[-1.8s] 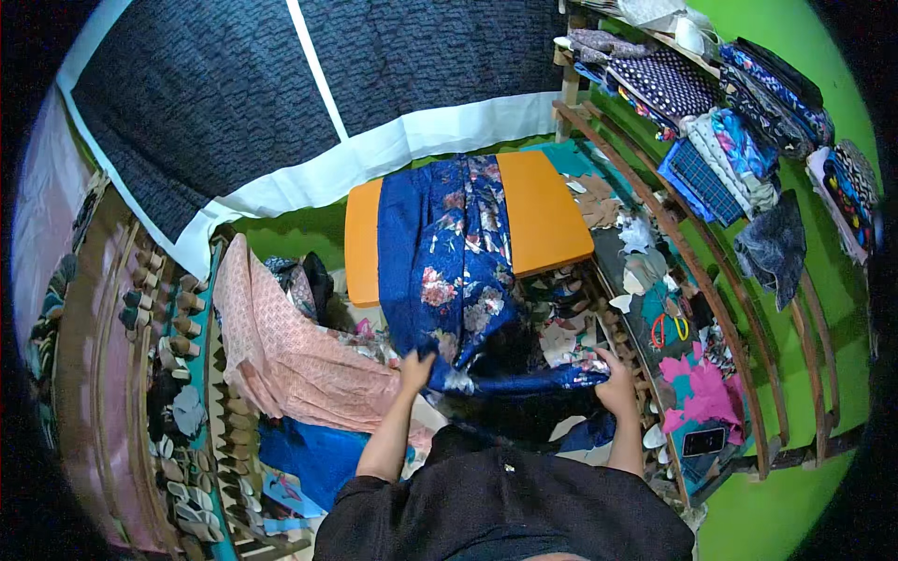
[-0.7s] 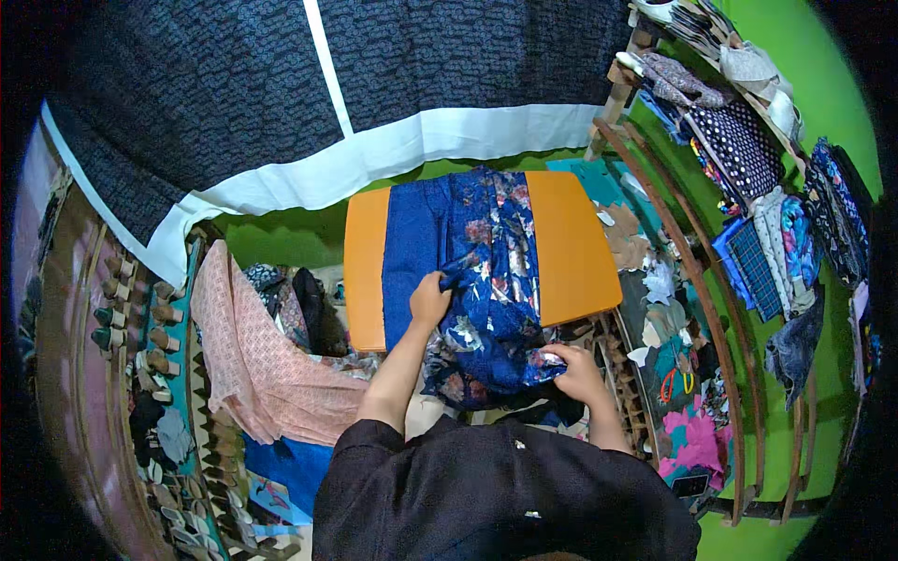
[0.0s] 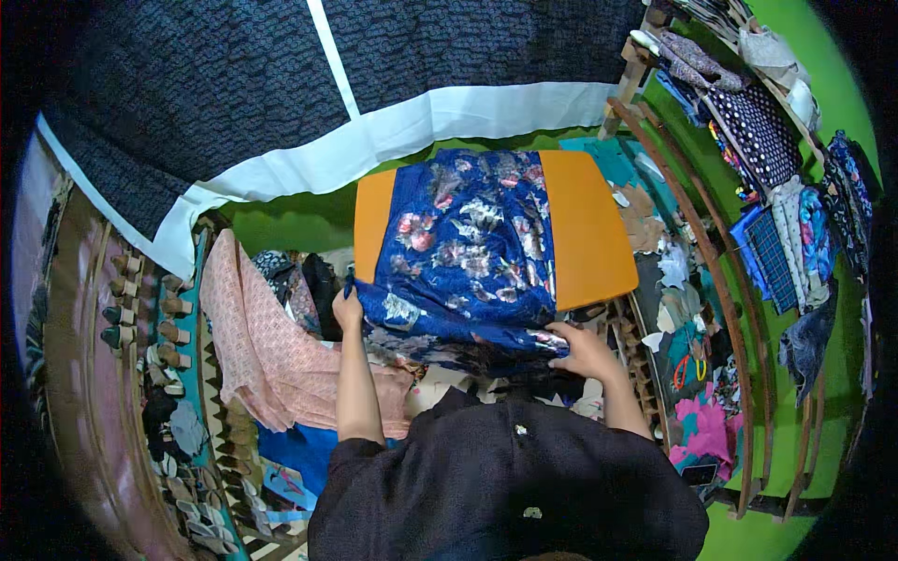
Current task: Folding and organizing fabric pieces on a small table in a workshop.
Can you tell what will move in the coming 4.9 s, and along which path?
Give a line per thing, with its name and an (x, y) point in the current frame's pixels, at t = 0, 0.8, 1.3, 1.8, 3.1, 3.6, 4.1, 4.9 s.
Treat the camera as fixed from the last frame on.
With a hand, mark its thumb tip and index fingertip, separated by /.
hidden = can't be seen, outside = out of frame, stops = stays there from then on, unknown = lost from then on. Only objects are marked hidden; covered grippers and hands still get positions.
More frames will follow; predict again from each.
blue floral fabric: (463, 255) (490, 236) (469, 225) (475, 247) (482, 248) (487, 259) (487, 229) (481, 219)
left hand: (352, 286)/(353, 290) (359, 171)/(365, 162) (398, 234)/(365, 213) (399, 335)/(352, 327) (414, 332)/(383, 318) (370, 286)/(372, 282) (405, 235)/(384, 237) (500, 296)/(505, 281)
right hand: (553, 365)/(552, 329) (624, 166)/(625, 155) (527, 147)/(545, 125) (565, 302)/(601, 301) (584, 299)/(614, 289) (605, 271)/(601, 270) (561, 236)/(567, 225) (494, 258)/(491, 245)

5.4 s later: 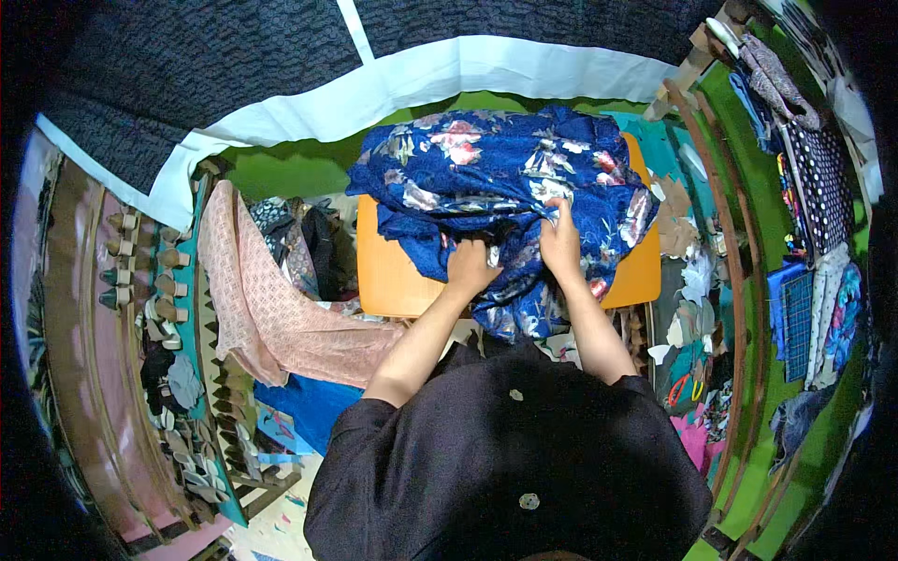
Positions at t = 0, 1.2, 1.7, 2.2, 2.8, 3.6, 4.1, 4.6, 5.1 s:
blue floral fabric: (505, 203) (516, 211) (521, 206) (522, 211) (518, 215) (489, 200) (489, 204) (496, 171) (491, 84)
left hand: (495, 268)/(484, 246) (432, 212)/(447, 208) (525, 250)/(539, 235) (469, 236)/(475, 221) (390, 233)/(392, 236) (352, 241)/(358, 245) (349, 269)/(359, 275) (452, 232)/(447, 231) (309, 54)/(319, 57)
right hand: (549, 220)/(552, 203) (575, 242)/(578, 227) (595, 231)/(583, 234) (567, 223)/(566, 212) (622, 270)/(623, 270) (598, 228)/(598, 212) (623, 240)/(610, 233) (551, 224)/(564, 215) (648, 43)/(634, 54)

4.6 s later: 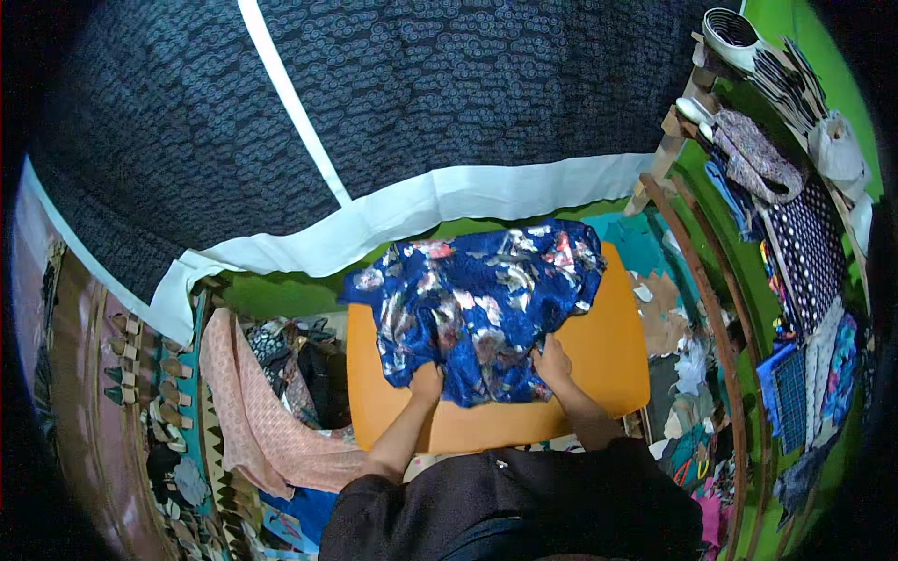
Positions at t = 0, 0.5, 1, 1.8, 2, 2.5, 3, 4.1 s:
blue floral fabric: (477, 306) (461, 227) (466, 194) (480, 368) (485, 365) (489, 360) (492, 360) (533, 537)
left hand: (440, 369)/(436, 367) (285, 202)/(295, 203) (261, 148)/(269, 158) (319, 430)/(318, 420) (341, 438)/(346, 430) (356, 427)/(373, 430) (330, 378)/(336, 384) (138, 469)/(138, 451)
right hand: (535, 352)/(548, 341) (616, 141)/(603, 155) (657, 120)/(648, 128) (666, 407)/(668, 401) (648, 412)/(650, 400) (620, 392)/(613, 412) (650, 371)/(649, 367) (799, 380)/(787, 384)

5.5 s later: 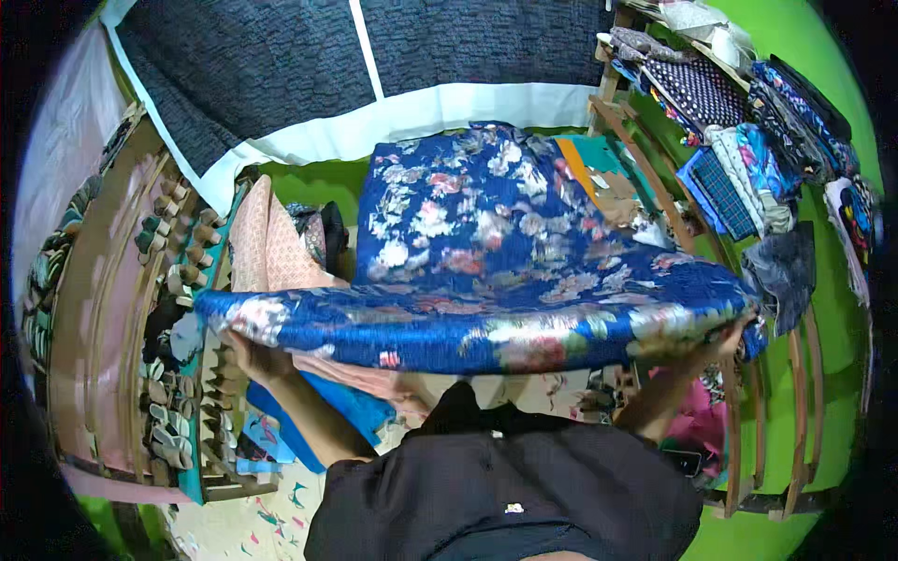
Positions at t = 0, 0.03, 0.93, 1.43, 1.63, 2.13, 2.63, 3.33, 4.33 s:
blue floral fabric: (484, 273) (484, 264) (459, 156) (466, 189) (465, 192) (466, 195) (469, 158) (477, 113) (465, 133)
left hand: (223, 345)/(230, 315) (229, 325)/(236, 299) (392, 126)/(378, 126) (385, 227)/(356, 224) (371, 251)/(343, 253) (364, 259)/(357, 267) (339, 202)/(344, 203) (304, 118)/(306, 119) (330, 120)/(328, 127)
right hand: (745, 318)/(737, 300) (740, 302)/(729, 284) (522, 97)/(543, 102) (541, 198)/(555, 186) (567, 216)/(591, 214) (575, 219)/(575, 225) (590, 167)/(608, 153) (642, 125)/(641, 121) (609, 101)/(606, 99)

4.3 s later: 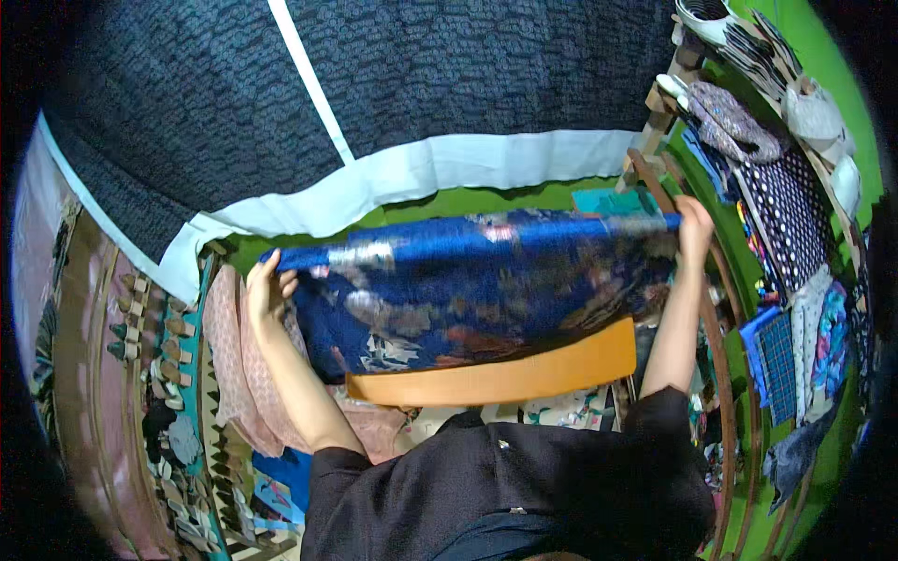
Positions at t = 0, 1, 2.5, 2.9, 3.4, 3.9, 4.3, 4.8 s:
blue floral fabric: (480, 288) (479, 269) (520, 370) (490, 331) (484, 282) (485, 287) (490, 336) (488, 332)
left hand: (276, 252)/(276, 259) (424, 334)/(433, 314) (347, 449)/(356, 432) (342, 352)/(349, 338) (423, 346)/(408, 312) (386, 354)/(393, 341) (366, 417)/(370, 404) (342, 376)/(353, 359)
right hand: (683, 206)/(678, 198) (604, 288)/(611, 286) (681, 398)/(699, 384) (680, 320)/(690, 314) (588, 298)/(610, 291) (597, 311)/(602, 318) (631, 377)/(638, 371) (662, 336)/(656, 329)

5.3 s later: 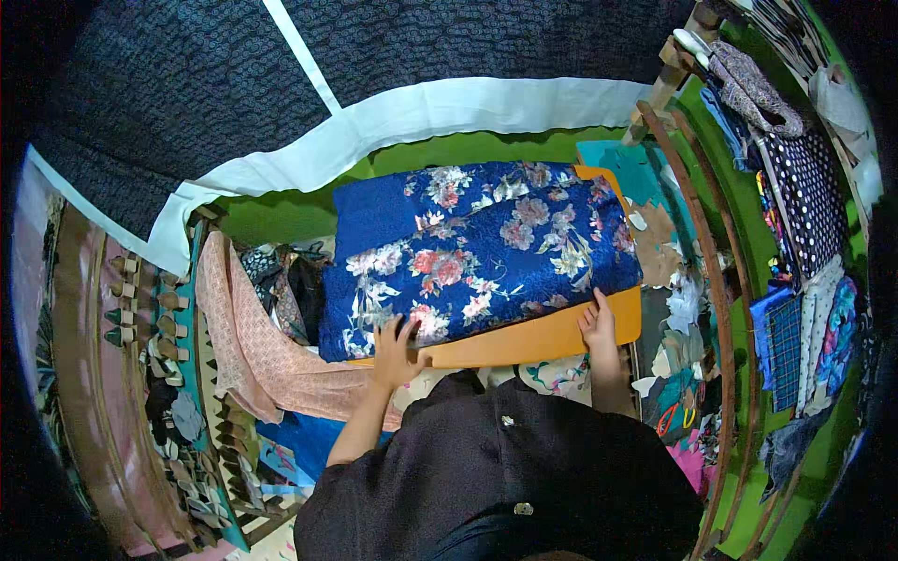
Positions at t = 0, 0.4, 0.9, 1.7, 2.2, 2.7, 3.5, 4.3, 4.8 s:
blue floral fabric: (477, 258) (476, 253) (471, 248) (464, 251) (467, 298) (474, 296) (475, 261) (478, 283) (483, 306)
left hand: (426, 355)/(411, 321) (354, 281)/(341, 266) (386, 228)/(376, 223) (398, 324)/(401, 299) (386, 381)/(400, 368) (350, 327)/(353, 319) (419, 348)/(418, 311) (408, 366)/(420, 342) (415, 391)/(406, 375)
right hand: (593, 292)/(593, 294) (583, 254)/(616, 239) (592, 277)/(613, 273) (573, 304)/(561, 271) (604, 348)/(580, 330) (605, 304)/(585, 278) (544, 332)/(531, 286) (556, 349)/(530, 316) (585, 364)/(564, 358)

